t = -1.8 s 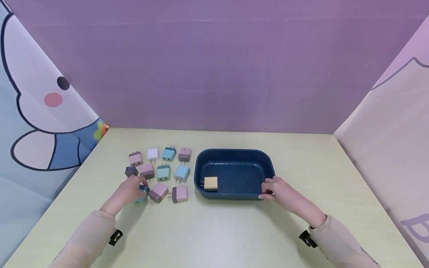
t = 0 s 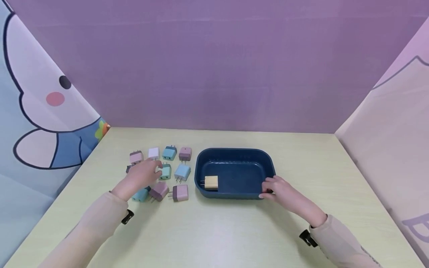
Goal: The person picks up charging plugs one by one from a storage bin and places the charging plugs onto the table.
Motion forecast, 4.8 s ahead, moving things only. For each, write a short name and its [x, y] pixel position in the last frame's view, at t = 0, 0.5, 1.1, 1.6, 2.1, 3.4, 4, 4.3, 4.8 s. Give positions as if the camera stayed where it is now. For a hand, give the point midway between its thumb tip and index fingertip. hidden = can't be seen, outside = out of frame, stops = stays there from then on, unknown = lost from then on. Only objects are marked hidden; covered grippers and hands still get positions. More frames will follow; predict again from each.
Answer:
yellow charging plug: [211, 182] [211, 182] [211, 182] [211, 182] [213, 182] [213, 183] [211, 177] [210, 174] [204, 172]
left hand: [160, 170] [177, 166] [199, 170] [210, 179] [214, 184] [215, 185] [211, 181] [209, 179] [203, 175]

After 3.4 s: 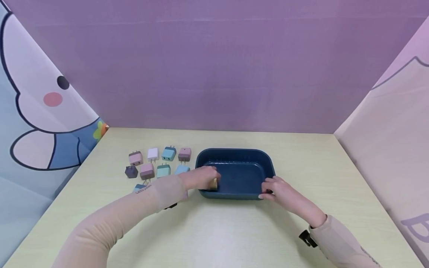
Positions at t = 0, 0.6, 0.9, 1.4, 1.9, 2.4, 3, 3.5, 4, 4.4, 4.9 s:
yellow charging plug: [212, 183] [211, 178] [209, 175] [203, 172] [193, 171] [177, 172] [153, 171] [142, 172] [133, 175] [129, 178] [126, 182]
left hand: [215, 185] [211, 182] [209, 180] [203, 176] [192, 175] [176, 174] [153, 173] [143, 175] [135, 178] [131, 181] [128, 184]

